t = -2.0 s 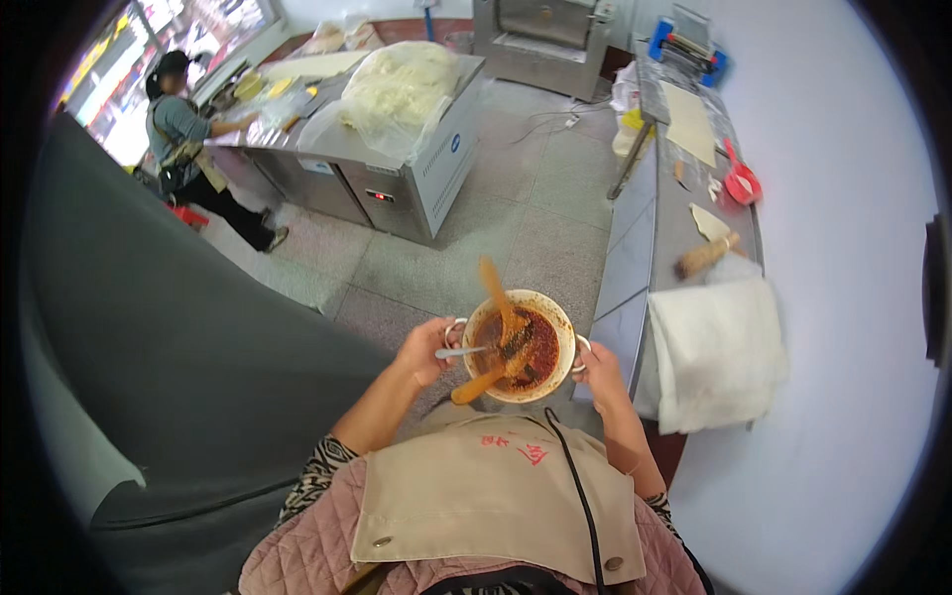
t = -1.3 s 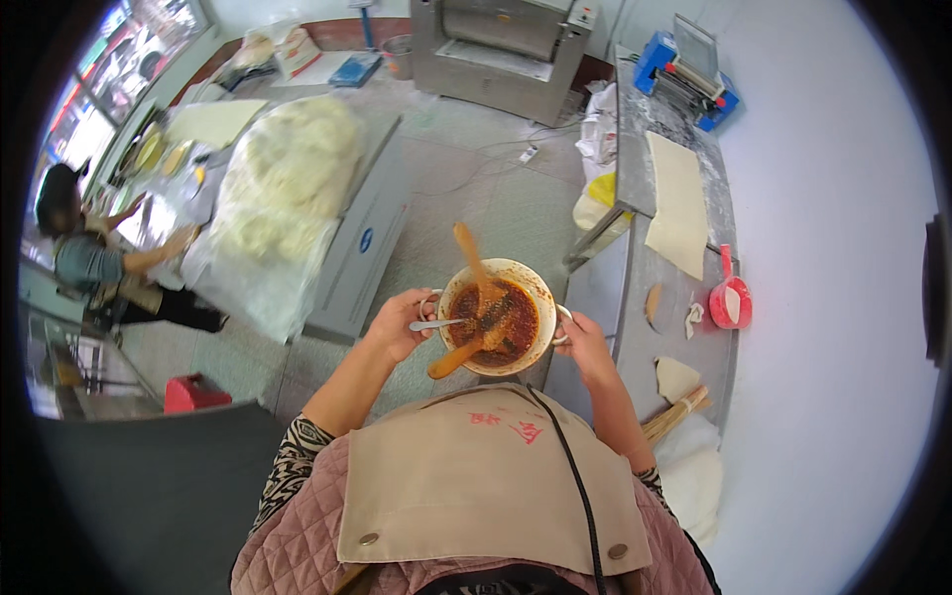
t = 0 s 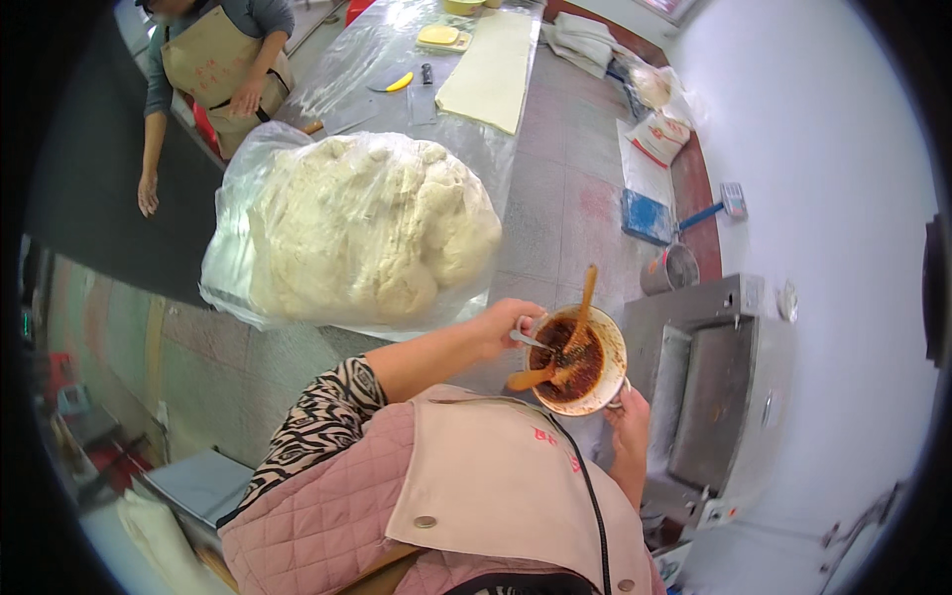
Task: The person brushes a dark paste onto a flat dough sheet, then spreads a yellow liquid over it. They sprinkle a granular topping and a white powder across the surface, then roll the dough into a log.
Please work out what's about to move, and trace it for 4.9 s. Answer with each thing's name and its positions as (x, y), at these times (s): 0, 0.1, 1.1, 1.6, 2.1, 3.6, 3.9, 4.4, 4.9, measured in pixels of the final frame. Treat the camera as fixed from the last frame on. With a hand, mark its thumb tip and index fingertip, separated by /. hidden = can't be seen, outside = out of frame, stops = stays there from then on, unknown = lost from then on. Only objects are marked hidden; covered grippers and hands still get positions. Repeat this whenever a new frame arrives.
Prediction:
white two-handled pot of chili paste: (576, 358) (590, 316) (588, 131) (553, 59) (536, 26) (454, 37) (442, 35) (440, 28) (445, 27)
left hand: (542, 314)/(540, 318) (548, 281)/(549, 283) (539, 128)/(546, 133) (514, 65)/(517, 69) (516, 40)/(516, 45) (445, 56)/(447, 56) (433, 53)/(436, 53) (443, 45)/(444, 45) (441, 52)/(439, 55)
right hand: (623, 387)/(615, 390) (635, 331)/(629, 336) (616, 127)/(614, 134) (568, 52)/(568, 60) (537, 12)/(538, 20) (444, 23)/(449, 31) (431, 20)/(435, 29) (425, 11)/(424, 18) (517, 19)/(514, 20)

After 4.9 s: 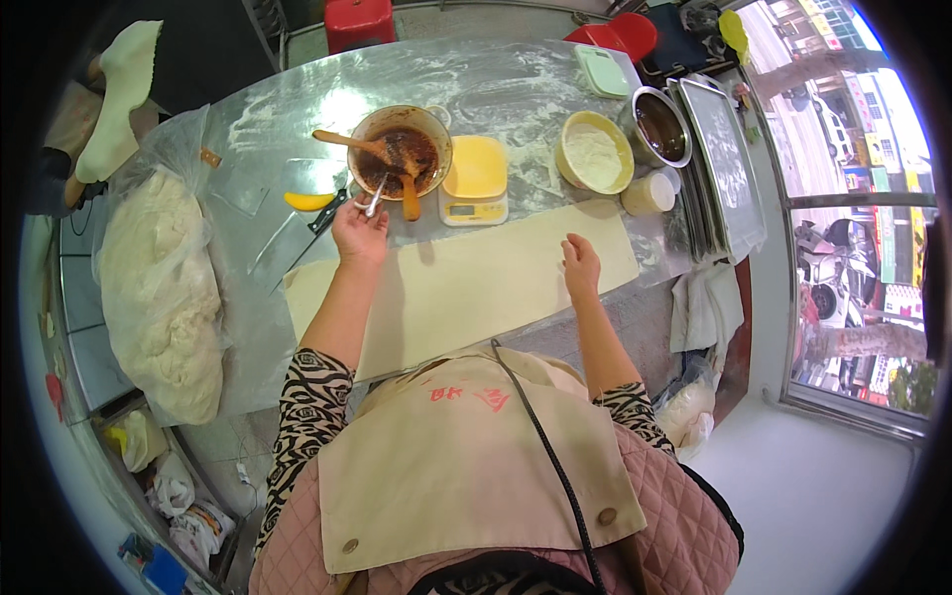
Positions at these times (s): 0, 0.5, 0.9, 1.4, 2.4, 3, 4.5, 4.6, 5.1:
steel bowl of oil: (659, 128) (659, 128) (675, 128) (645, 119) (677, 119) (628, 238) (376, 434) (373, 435) (357, 425)
wide wooden-handled oil brush: hidden (648, 128) (639, 127) (630, 126) (660, 119) (601, 255) (370, 450) stops
left hand: (349, 199)/(363, 194) (373, 265)/(376, 262) (544, 292)/(546, 285) (623, 222)/(622, 219) (664, 249)/(660, 245) (650, 347)/(583, 312) (405, 466)/(396, 452) (403, 467)/(393, 453) (381, 464)/(370, 447)
right hand: (564, 242)/(568, 235) (651, 162)/(657, 154) (647, 121)/(652, 116) (674, 143)/(672, 150) (702, 146)/(704, 146) (673, 259)/(667, 252) (374, 439)/(361, 427) (381, 439)/(365, 427) (417, 445)/(402, 437)

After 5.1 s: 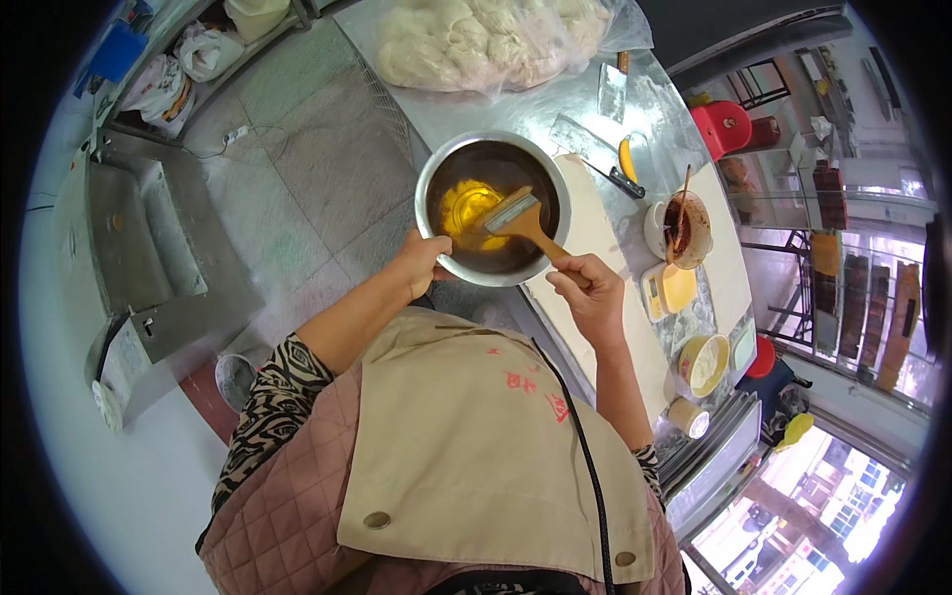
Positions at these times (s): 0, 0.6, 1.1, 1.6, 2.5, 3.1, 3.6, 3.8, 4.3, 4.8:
steel bowl of oil: (492, 208) (472, 195) (474, 195) (439, 177) (390, 193) (383, 185) (395, 184) (409, 193) (433, 231) (478, 285)
wide wooden-handled oil brush: (524, 223) (561, 229) (577, 236) (571, 223) (571, 225) (576, 255) (595, 268) (585, 179) (629, 392) (605, 330)
left hand: (449, 244)/(453, 229) (433, 236)/(436, 220) (432, 234)/(435, 222) (401, 219)/(403, 206) (358, 245)/(361, 225) (348, 237)/(353, 222) (356, 230)/(361, 212) (372, 243)/(376, 224) (398, 289)/(401, 271) (452, 350)/(449, 324)
right hand: (555, 273)/(556, 255) (612, 266)/(607, 255) (631, 270)/(626, 259) (610, 259)/(606, 254) (599, 250)/(590, 230) (608, 277)/(601, 279) (616, 296)/(610, 297) (602, 218)/(597, 217) (639, 415)/(634, 414) (621, 362)/(617, 358)

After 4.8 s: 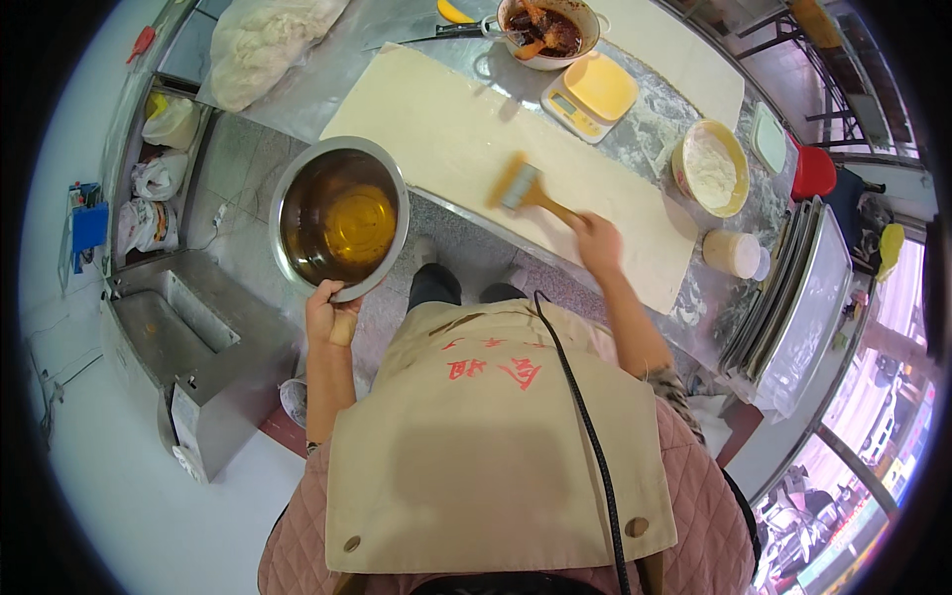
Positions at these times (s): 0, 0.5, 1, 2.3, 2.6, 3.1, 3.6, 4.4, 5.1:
steel bowl of oil: (339, 219) (323, 237) (290, 237) (425, 192) (423, 189) (419, 199) (466, 210) (503, 211) (443, 196)
wide wooden-handled oil brush: (533, 193) (433, 161) (551, 179) (595, 240) (670, 307) (670, 240) (533, 236) (662, 241) (658, 244)
left hand: (335, 285)/(340, 265) (316, 296)/(319, 281) (280, 293)/(281, 273) (385, 246)/(392, 226) (380, 241)/(387, 228) (380, 251)/(386, 238) (422, 253)/(428, 236) (453, 248)/(460, 231) (396, 240)/(402, 228)
right hand: (572, 222)/(574, 220) (478, 175)/(482, 174) (584, 210)/(586, 200) (620, 275)/(616, 274) (685, 327)/(679, 328) (667, 262)/(669, 270) (592, 269)/(590, 263) (702, 303)/(694, 316) (651, 261)/(656, 261)

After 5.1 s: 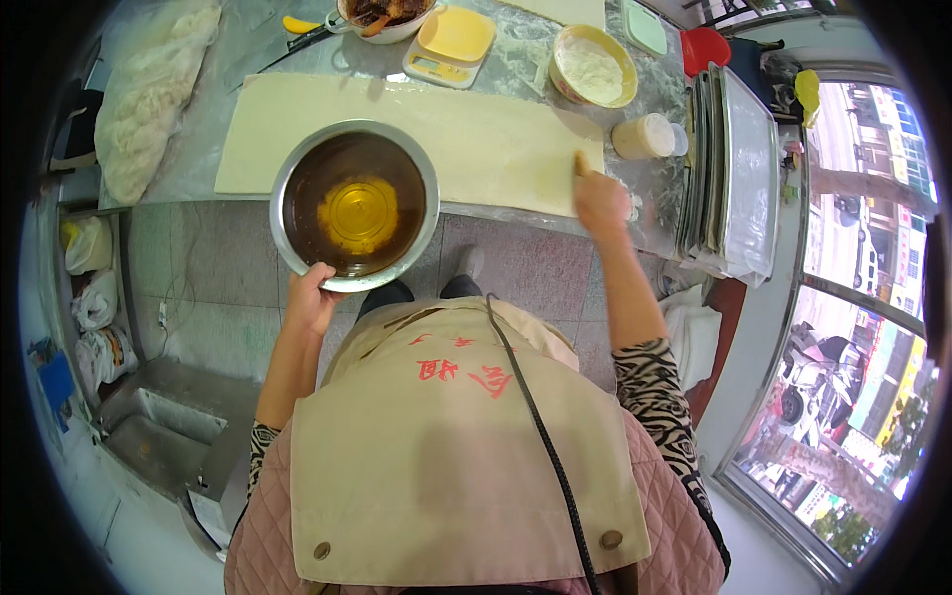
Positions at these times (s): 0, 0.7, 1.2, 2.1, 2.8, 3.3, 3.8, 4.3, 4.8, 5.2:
steel bowl of oil: (354, 205) (278, 236) (254, 245) (255, 253) (231, 298) (225, 317) (227, 312) (227, 297) (236, 290) (247, 257)
wide wooden-handled oil brush: (582, 165) (553, 192) (405, 182) (505, 131) (301, 156) (390, 148) (348, 102) (278, 98) (480, 163) (423, 126)
left hand: (326, 267)/(328, 252) (273, 301)/(273, 284) (251, 307)/(252, 289) (254, 315)/(252, 295) (242, 353)/(239, 337) (240, 372)/(235, 354) (239, 367)/(237, 351) (234, 353)/(232, 335) (240, 346)/(237, 328) (247, 319)/(249, 303)
right hand: (581, 183)/(587, 182) (588, 197)/(585, 206) (442, 188)/(442, 188) (554, 132)/(550, 142) (312, 140)/(324, 148) (408, 130)/(415, 138) (398, 96)/(397, 104) (315, 82)/(319, 86) (522, 166)/(515, 169) (476, 134)/(470, 139)

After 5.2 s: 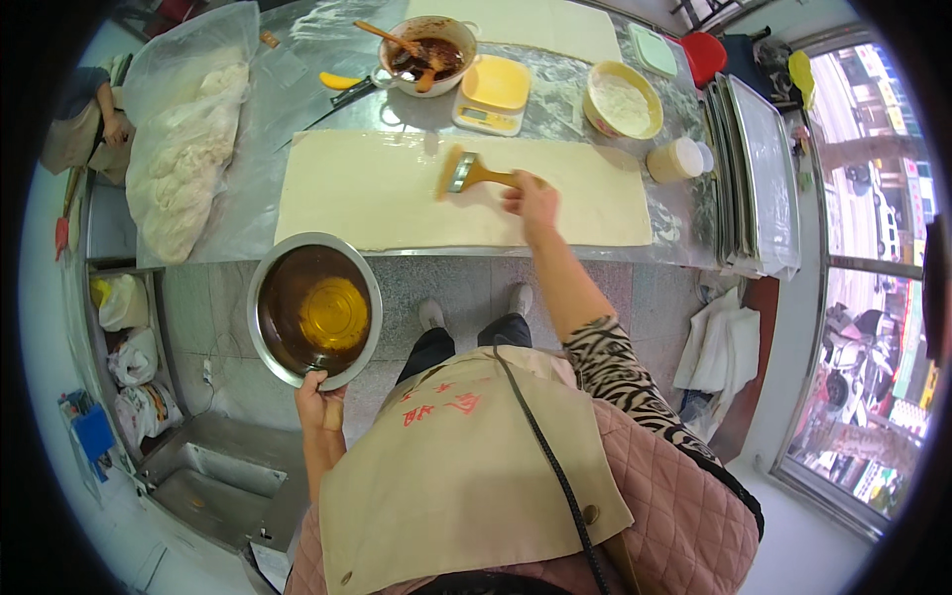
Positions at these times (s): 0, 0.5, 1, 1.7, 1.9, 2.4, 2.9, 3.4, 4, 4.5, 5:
steel bowl of oil: (314, 311) (363, 291) (413, 286) (454, 271) (447, 259) (481, 224) (608, 215) (702, 232) (743, 156) (699, 86) (691, 98)
wide wooden-handled oil brush: (476, 173) (599, 216) (641, 205) (641, 208) (651, 234) (661, 237) (680, 222) (739, 228) (765, 162) (725, 102) (716, 115)
left hand: (320, 373)/(318, 356) (369, 355)/(365, 335) (430, 358)/(419, 328) (445, 336)/(443, 325) (435, 322)/(434, 319) (462, 281)/(457, 264) (584, 257)/(577, 246) (686, 260)/(676, 248) (727, 174)/(722, 168) (682, 94)/(677, 94) (676, 109)/(669, 104)
right hand: (528, 177)/(521, 181) (605, 236)/(600, 206) (666, 203)/(655, 203) (671, 225)/(665, 227) (685, 247)/(677, 248) (704, 261)/(693, 256) (713, 220)/(703, 219) (764, 218)/(756, 219) (796, 165)/(788, 162) (751, 109)/(745, 109) (746, 115)/(739, 117)

